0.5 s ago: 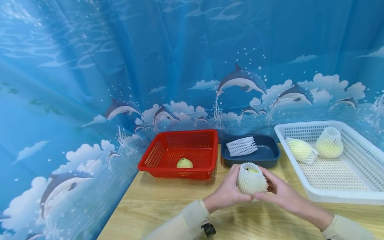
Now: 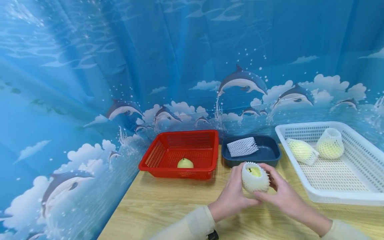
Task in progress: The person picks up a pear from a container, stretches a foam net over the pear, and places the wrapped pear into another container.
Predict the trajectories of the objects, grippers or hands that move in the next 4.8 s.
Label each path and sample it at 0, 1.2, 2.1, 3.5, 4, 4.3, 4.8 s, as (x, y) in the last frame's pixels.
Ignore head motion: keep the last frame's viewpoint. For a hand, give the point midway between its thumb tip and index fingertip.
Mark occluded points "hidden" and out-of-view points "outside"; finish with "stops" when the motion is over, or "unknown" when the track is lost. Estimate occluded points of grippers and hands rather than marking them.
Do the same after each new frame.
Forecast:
yellow pear in white foam net: (255, 179) (267, 184) (315, 144) hidden hidden hidden (346, 166)
left hand: (256, 181) (266, 184) (282, 195) (313, 185) stops
right hand: (255, 178) (263, 183) (311, 142) unknown

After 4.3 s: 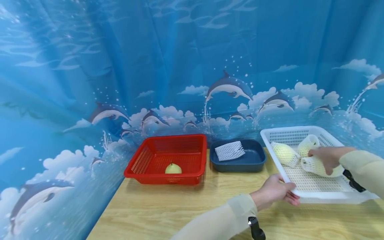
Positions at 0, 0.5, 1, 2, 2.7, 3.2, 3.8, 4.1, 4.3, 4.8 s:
left hand: (297, 186) (297, 187) (292, 187) (227, 177) (159, 162) (130, 162) (130, 174) stops

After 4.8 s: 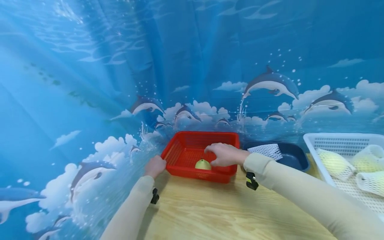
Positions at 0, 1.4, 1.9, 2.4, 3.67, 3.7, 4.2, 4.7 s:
yellow pear: (203, 166) (206, 165) (209, 166) (215, 161) (266, 199) (267, 200) (274, 205) (271, 203)
left hand: (163, 164) (163, 164) (163, 164) (164, 164) (163, 163) (163, 163) (168, 154) (193, 154)
right hand: (207, 160) (204, 169) (206, 169) (210, 165) (265, 203) (267, 204) (273, 208) (265, 205)

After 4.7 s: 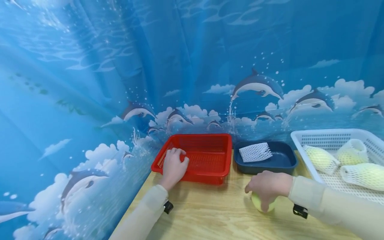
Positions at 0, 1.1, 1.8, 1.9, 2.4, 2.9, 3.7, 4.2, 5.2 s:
white foam net sleeve: (255, 153) (255, 153) (255, 153) (255, 153) (255, 153) (259, 156) (253, 152) (246, 167) (260, 175)
left hand: (186, 157) (235, 179) (241, 189) (242, 189) (240, 190) (238, 190) (236, 182) (247, 161) (242, 169)
right hand: (257, 203) (256, 166) (262, 151) (262, 151) (261, 153) (260, 148) (255, 136) (253, 151) (260, 168)

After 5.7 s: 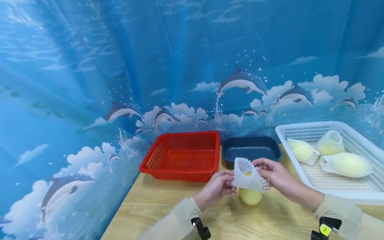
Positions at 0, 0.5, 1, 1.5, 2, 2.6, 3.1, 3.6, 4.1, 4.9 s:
yellow pear: (251, 193) (251, 193) (251, 193) (251, 193) (251, 193) (251, 193) (251, 193) (251, 193) (252, 193) (253, 184)
white foam net sleeve: (249, 177) (252, 185) (252, 183) (253, 179) (251, 184) (251, 191) (251, 190) (251, 191) (252, 191) (253, 182)
left hand: (234, 178) (235, 186) (237, 185) (233, 175) (235, 181) (236, 186) (241, 188) (246, 198) (245, 194) (256, 190)
right hand: (253, 168) (258, 177) (258, 174) (259, 171) (259, 175) (260, 183) (259, 183) (254, 193) (253, 194) (255, 184)

